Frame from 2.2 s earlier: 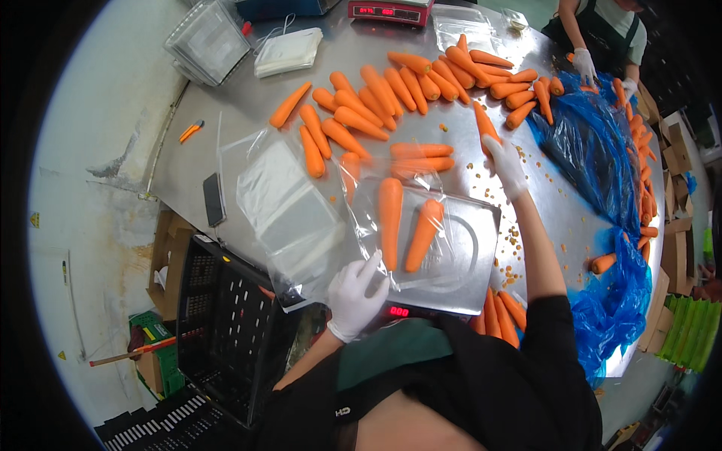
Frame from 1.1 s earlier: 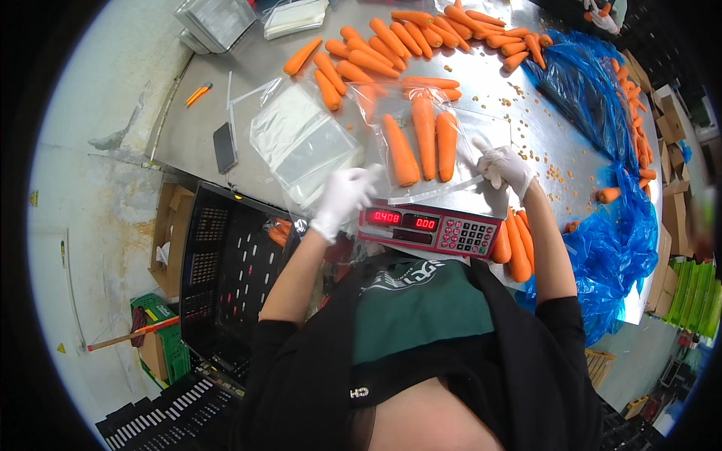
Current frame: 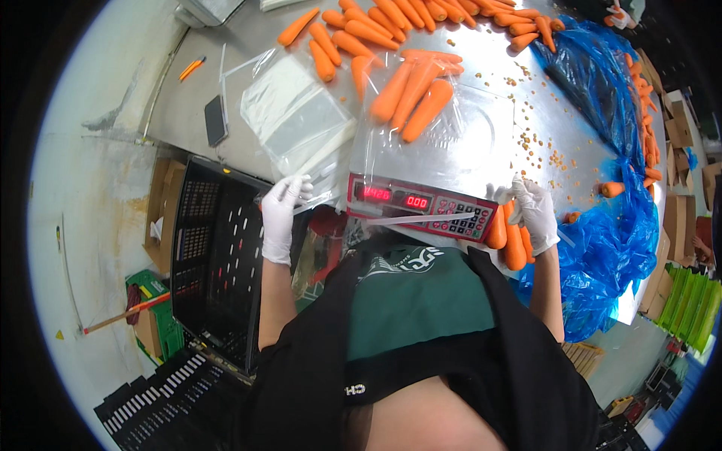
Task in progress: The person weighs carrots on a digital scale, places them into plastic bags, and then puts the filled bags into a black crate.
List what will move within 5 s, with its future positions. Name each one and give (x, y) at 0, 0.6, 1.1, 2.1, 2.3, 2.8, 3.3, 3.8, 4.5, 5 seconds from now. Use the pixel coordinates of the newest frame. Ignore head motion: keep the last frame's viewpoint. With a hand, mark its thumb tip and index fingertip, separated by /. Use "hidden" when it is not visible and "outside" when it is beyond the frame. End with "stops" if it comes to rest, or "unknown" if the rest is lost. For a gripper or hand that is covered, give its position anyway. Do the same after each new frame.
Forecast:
clear plastic bag of carrots: (408, 118) (408, 120) (406, 117) (409, 116) (410, 116) (414, 122) (414, 129) (414, 125) (411, 135) (407, 127)
carrot: (415, 90) (424, 97) (431, 99) (432, 94) (438, 92) (435, 90) (432, 95) (431, 85) hidden hidden
carrot: (428, 109) (424, 110) (422, 110) (424, 110) (425, 111) (427, 111) (429, 112) (431, 120) (473, 242) (562, 169)
left hand: (299, 179)/(310, 180) (349, 187)/(360, 192) (361, 194)/(362, 187) (374, 202)/(362, 169) (390, 206)/(394, 186) (393, 200)/(397, 190) (392, 201)/(390, 196) (398, 196)/(396, 190) (389, 123)/(401, 106) (399, 223)/(410, 178)
right hand: (515, 179)/(507, 197) (490, 193)/(493, 208) (475, 199)/(470, 208) (475, 203)/(475, 221) (453, 218)/(454, 229) (414, 222)/(423, 226) (429, 205)/(419, 217) (414, 207)/(420, 199) (492, 243)/(477, 253) (572, 169)/(578, 172)

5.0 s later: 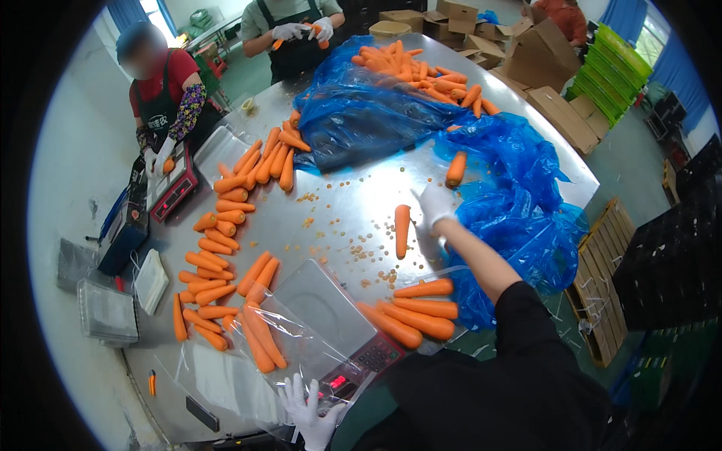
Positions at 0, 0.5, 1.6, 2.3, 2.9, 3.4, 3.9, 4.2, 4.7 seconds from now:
clear plastic bag of carrots: (282, 347) (285, 345) (280, 353) (200, 303) (287, 353) (288, 356) (287, 350) (287, 350) (284, 345)
carrot: (456, 169) (440, 170) (291, 329) (291, 329) (291, 329) (291, 329) (291, 329) (294, 327) (302, 333)
left hand: (339, 403)/(312, 380) (320, 402)/(311, 392) (297, 405)/(282, 394) (159, 342)/(164, 329) (296, 418)/(298, 411) (373, 404)/(367, 400) outside (298, 409)/(296, 398) (269, 375)/(275, 379)
right hand: (418, 204)/(426, 197) (437, 194)/(445, 190) (375, 322)/(364, 311) (212, 270)/(205, 274) (361, 355)/(370, 358) (367, 386)/(384, 393) (378, 376)/(374, 370) (353, 363)/(327, 358) (327, 340)/(331, 347)

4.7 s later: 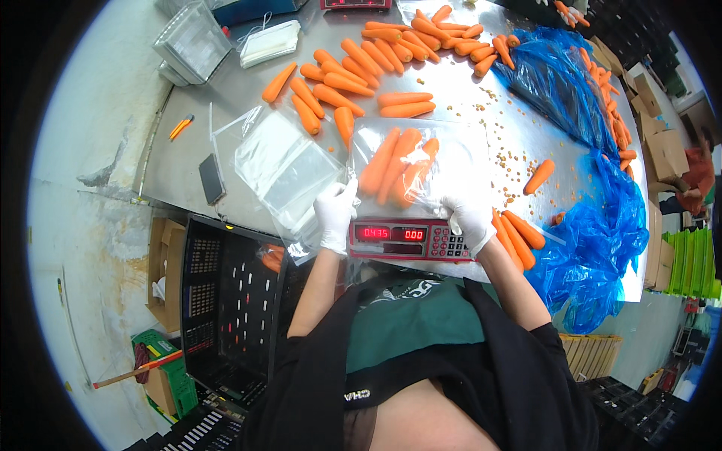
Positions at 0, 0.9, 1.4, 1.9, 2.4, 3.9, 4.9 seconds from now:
clear plastic bag of carrots: (397, 167) (341, 230) (236, 298) (266, 266) stops
bunch of three carrots: (343, 77) (343, 77) (343, 77) (343, 77) (343, 79) (460, 160) (416, 178)
clear plastic bag: hidden hidden (281, 176) (281, 176) (287, 168) (379, 165) (398, 158)
left hand: (353, 181)/(352, 190) (347, 245)/(327, 234) (241, 296)/(242, 299) (277, 280)/(277, 270) (299, 240)/(299, 230) (392, 185)/(392, 176) (430, 177)/(435, 167)
right hand: (442, 193)/(440, 202) (319, 218)/(328, 222) (253, 235)/(264, 247) (342, 173)/(346, 185) (356, 98)/(373, 85) (461, 196)/(485, 183) (413, 210)/(431, 190)

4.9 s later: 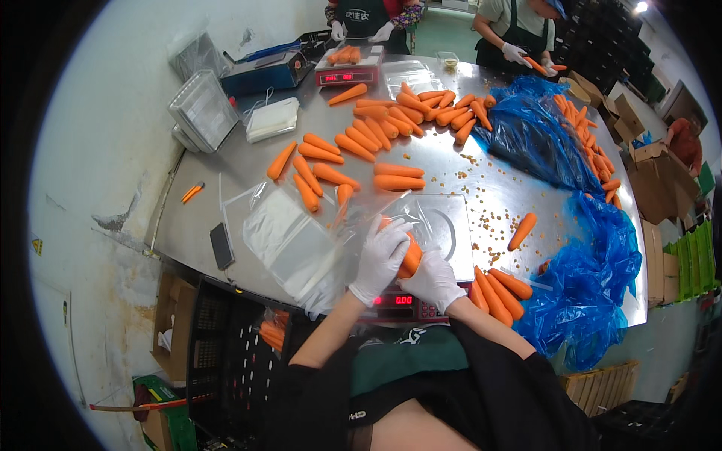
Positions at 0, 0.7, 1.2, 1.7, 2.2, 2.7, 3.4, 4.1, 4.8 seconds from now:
bunch of three carrots: (403, 248) (397, 230) (392, 236) (384, 192) (386, 210) (386, 210) (387, 214) (387, 211) (398, 305)
clear plastic bag: (386, 231) (391, 231) (391, 233) (388, 222) (384, 236) (384, 236) (385, 237) (385, 233) (388, 279)
left hand: (412, 246)/(415, 238) (384, 269)/(367, 243) (364, 243)/(358, 218) (343, 263)/(345, 260) (299, 289)/(295, 277) (348, 301)/(350, 285) (417, 317)/(419, 308) (328, 319)/(339, 302) (296, 184)/(312, 196)
right hand: (401, 276)/(417, 257) (400, 256)/(416, 253) (415, 233)/(418, 242) (432, 254)/(430, 265) (457, 280)/(456, 304) (499, 252)/(500, 261) (424, 300)/(428, 312) (441, 283)/(439, 260) (463, 180)/(450, 195)

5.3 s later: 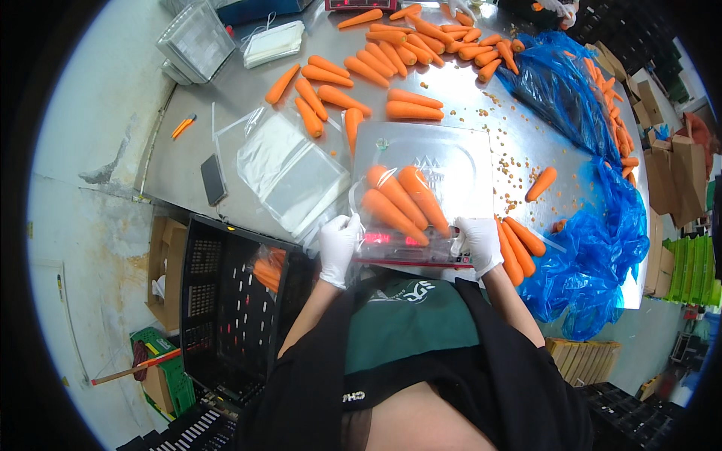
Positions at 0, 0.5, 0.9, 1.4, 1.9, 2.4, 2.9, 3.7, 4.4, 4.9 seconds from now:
bunch of three carrots: (404, 203) (406, 209) (374, 190) (227, 295) (254, 290) (263, 277) (264, 282) (259, 283) hidden hidden
clear plastic bag: (406, 212) (406, 220) (362, 196) (221, 286) (257, 289) (263, 278) (264, 283) (261, 284) (268, 264) (268, 264)
clear plastic bag of carrots: hidden hidden (262, 259) (285, 252) (295, 248) (297, 247) (300, 249) (300, 263) hidden hidden
left hand: (357, 216)/(357, 232) (400, 230)/(406, 200) (316, 212)/(303, 196) (244, 302)/(219, 292) (267, 295)/(252, 289) (277, 284)/(269, 281) (284, 274)/(284, 281) (269, 272)/(270, 273) (267, 239)/(265, 228) (339, 153)/(337, 125)
right hand: (459, 219)/(460, 229) (449, 257)/(446, 220) (407, 216)/(404, 197) (209, 282)/(225, 276) (288, 262)/(293, 258) (293, 263)/(300, 249) (299, 260)/(301, 254) (282, 259)/(284, 256) (350, 162)/(358, 162) (412, 93)/(425, 88)

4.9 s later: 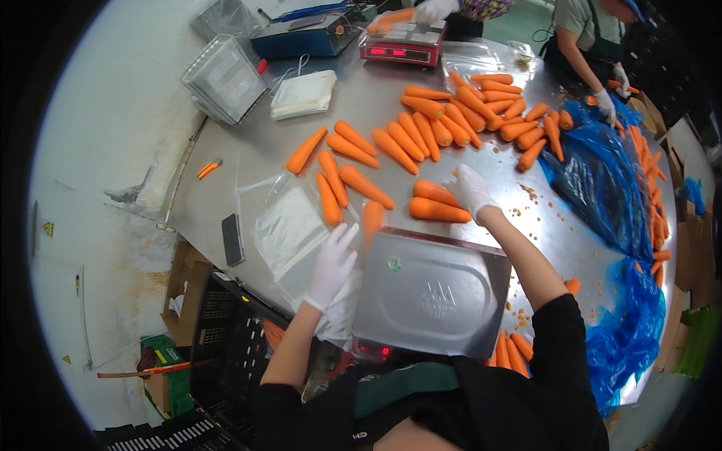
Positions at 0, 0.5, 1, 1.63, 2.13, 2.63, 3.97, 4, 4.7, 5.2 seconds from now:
pair of carrots: (438, 203) (438, 203) (438, 203) (438, 203) (474, 210) (495, 279) (329, 316) (326, 315) (327, 307) (329, 309)
bunch of three carrots: (415, 136) (410, 132) (431, 154) (540, 222) (555, 237) stops
clear plastic bag: (299, 248) (299, 248) (299, 248) (299, 248) (299, 248) (299, 248) (309, 253) (308, 254) (298, 244) (256, 190)
group of loose carrots: (342, 186) (343, 183) (346, 193) (357, 173) (362, 167) (351, 174) (337, 189) stops
left hand: (353, 256)/(354, 228) (362, 196)/(356, 170) (319, 158)/(309, 141) (354, 185)/(373, 174) (375, 185)/(394, 181) (409, 198)/(419, 175) (313, 272)/(313, 268) (315, 277)/(315, 272) (283, 245)/(284, 244) (235, 221)/(238, 218)
right hand: (443, 184)/(458, 178) (401, 159)/(424, 141) (443, 183)/(452, 174) (500, 242)/(514, 220) (481, 231)/(491, 217) (494, 298)/(515, 276) (335, 318)/(336, 327) (332, 319)/(334, 328) (333, 318)/(334, 318) (324, 321)/(332, 324)

